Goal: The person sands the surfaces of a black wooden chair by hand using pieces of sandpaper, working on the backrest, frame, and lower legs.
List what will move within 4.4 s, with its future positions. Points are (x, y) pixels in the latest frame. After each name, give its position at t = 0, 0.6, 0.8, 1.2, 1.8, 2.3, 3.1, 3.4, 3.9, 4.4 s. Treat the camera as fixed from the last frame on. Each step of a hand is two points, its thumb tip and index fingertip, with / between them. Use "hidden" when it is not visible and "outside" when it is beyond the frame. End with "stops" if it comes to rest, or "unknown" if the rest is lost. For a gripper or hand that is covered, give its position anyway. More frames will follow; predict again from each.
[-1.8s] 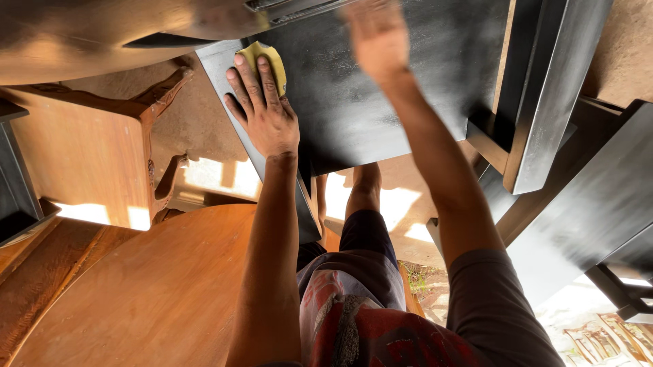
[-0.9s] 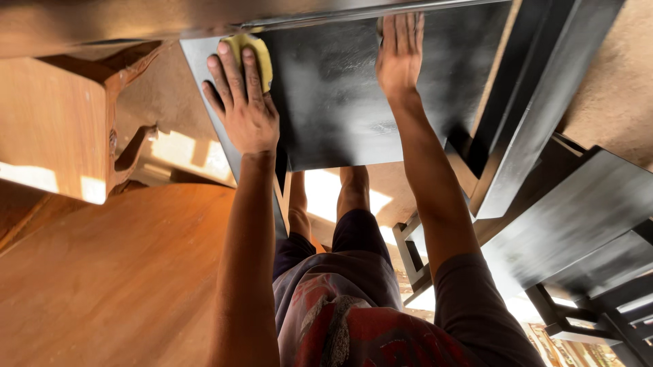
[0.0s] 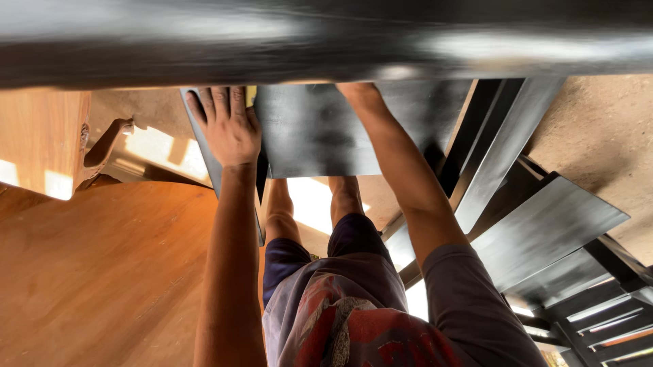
rounded gray sandpaper with yellow back: (249, 96) (233, 75) (228, 79) (221, 216) (257, 229) (246, 309) (278, 275) (307, 256) (425, 290) outside
folded gray sandpaper piece: (358, 96) (355, 124) (327, 179) (332, 190) (364, 250) (434, 312) (444, 293) (437, 281) (464, 267) (582, 174)
left hand: (242, 99)/(236, 68) (237, 96)/(230, 61) (237, 101)/(224, 69) (222, 223)/(223, 210) (256, 232)/(262, 223) (251, 302)/(249, 299) (285, 279)/(283, 264) (303, 275)/(304, 245) (408, 308)/(428, 272) outside
right hand: (352, 31)/(342, 22) (360, 136)/(358, 118) (326, 187)/(324, 170) (326, 197)/(327, 179) (361, 256)/(361, 242) (425, 303)/(430, 299) (443, 295)/(439, 286) (443, 287)/(438, 270) (474, 278)/(464, 256) (587, 187)/(563, 165)

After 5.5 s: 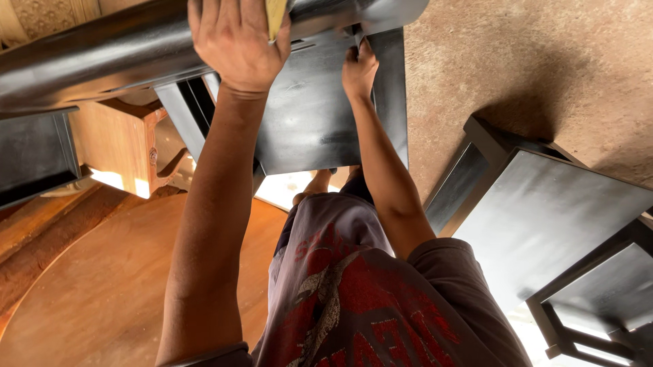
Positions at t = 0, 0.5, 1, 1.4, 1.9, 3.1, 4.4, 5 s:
rounded gray sandpaper with yellow back: hidden hidden hidden (286, 193) (293, 250) (367, 212) (393, 11) (407, 9)
folded gray sandpaper piece: (358, 36) (386, 84) (392, 89) (396, 212) (371, 259) (412, 196) (409, 72) hidden
right hand: (356, 48)/(351, 38) (377, 94)/(380, 74) (378, 104)/(384, 85) (385, 221)/(390, 208) (379, 265)/(378, 259) (422, 199)/(415, 193) (397, 93)/(412, 69) (405, 97)/(419, 74)

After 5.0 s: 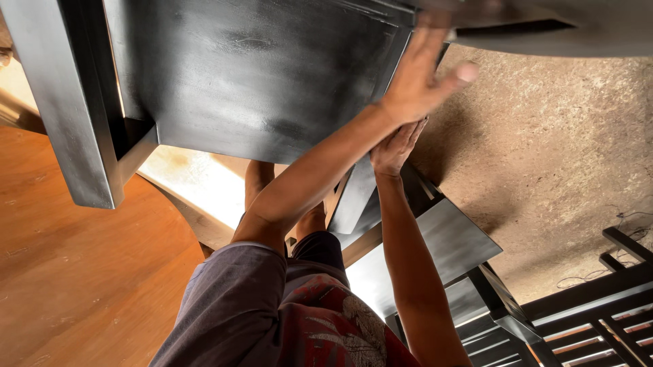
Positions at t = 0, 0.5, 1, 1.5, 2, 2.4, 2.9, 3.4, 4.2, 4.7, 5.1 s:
rounded gray sandpaper with yellow back: (456, 29) (520, 44) (417, 72) (359, 88) (376, 63) (324, 156) (332, 158) (323, 176) (281, 270) outside (214, 347)
folded gray sandpaper piece: hidden hidden (419, 99) (416, 98) (418, 99) (413, 113) hidden hidden (304, 336) (254, 362) (261, 359)
left hand: (467, 72)/(450, 8) (527, 67)/(532, 16) (411, 32)/(410, 17) (354, 93)/(362, 84) (370, 71)/(383, 76) (324, 155)/(327, 158) (324, 158)/(318, 159) (319, 185)/(324, 183) (291, 353)/(300, 342) outside/(238, 359) (222, 352)/(219, 325)
right hand: (395, 122)/(418, 105) (389, 127)/(405, 111) (396, 118)/(420, 96) (395, 117)/(418, 95) (400, 117)/(423, 96) (401, 119)/(422, 100) unknown

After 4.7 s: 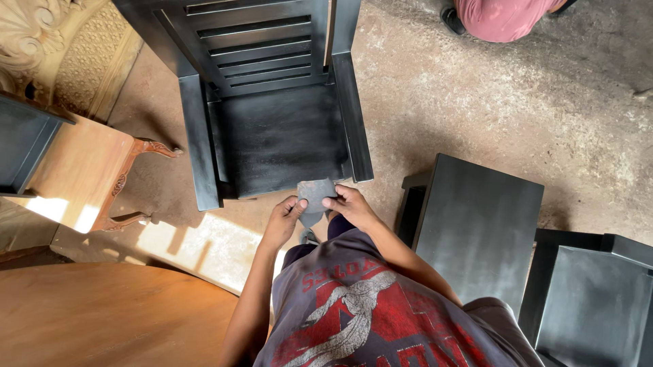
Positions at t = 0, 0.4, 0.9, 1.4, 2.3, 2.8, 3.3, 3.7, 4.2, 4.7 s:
rounded gray sandpaper with yellow back: (310, 215) (285, 161) (281, 132) (269, 146) (240, 246) (235, 234) (249, 201) (241, 236) (277, 332) (294, 259)
folded gray sandpaper piece: (317, 194) (308, 140) (298, 112) (335, 37) (362, 56) (375, 64) (389, 151) (375, 149) (400, 219) (436, 241)
left hand: (304, 202)/(309, 207) (289, 152)/(285, 151) (283, 121)/(279, 121) (270, 135)/(261, 132) (241, 231)/(223, 225) (237, 220)/(212, 221) (254, 192)/(250, 202) (247, 230)/(243, 237) (281, 311)/(278, 321) (298, 241)/(293, 250)
right hand: (325, 202)/(322, 194) (310, 146)/(306, 137) (297, 108)/(291, 114) (336, 39)/(331, 43) outside (374, 65)/(368, 63) (381, 146)/(383, 153) (370, 148)/(370, 153) (395, 217)/(399, 218) (435, 239)/(436, 243)

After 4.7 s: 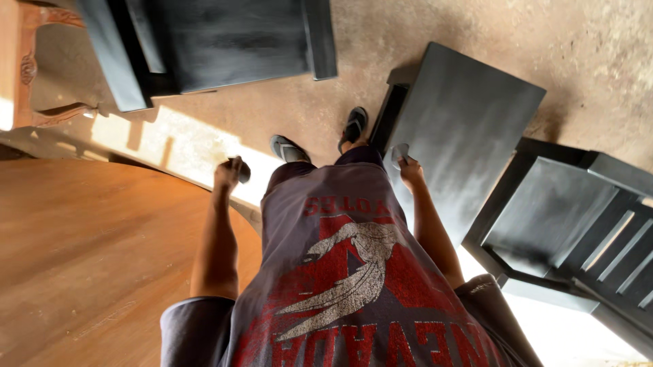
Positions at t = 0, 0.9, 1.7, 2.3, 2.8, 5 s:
rounded gray sandpaper with yellow back: (240, 170) (318, 70) outside outside outside outside
folded gray sandpaper piece: (400, 155) (464, 89) outside outside outside outside
left hand: (242, 151)/(240, 160) (321, 65)/(314, 69) outside outside outside outside
right hand: (398, 153)/(400, 157) (467, 92)/(459, 99) outside/(467, 1) outside outside outside

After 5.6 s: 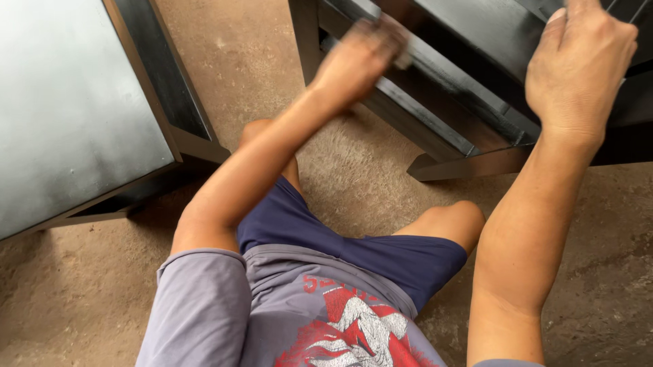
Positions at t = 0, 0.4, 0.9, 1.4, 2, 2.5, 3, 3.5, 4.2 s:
rounded gray sandpaper with yellow back: (396, 43) (343, 45) (432, 67) (500, 106) outside (403, 20) (564, 167) (398, 141) (319, 87)
folded gray sandpaper piece: (538, 3) outside outside outside outside (410, 156) (392, 166) (402, 167) (389, 168)
left hand: (375, 52)/(398, 33) (335, 41)/(344, 37) (409, 25)/(420, 28) (488, 64)/(512, 67) outside (421, 39)/outside (540, 167)/(581, 154) (391, 129)/(401, 134) (305, 85)/(313, 72)
right hand: (567, 14)/(554, 13) (556, 11)/outside (555, 10)/outside (558, 1)/outside (561, 15)/outside (397, 164)/(398, 150) (392, 174)/(393, 161) (400, 170)/(400, 171) (391, 175)/(391, 165)

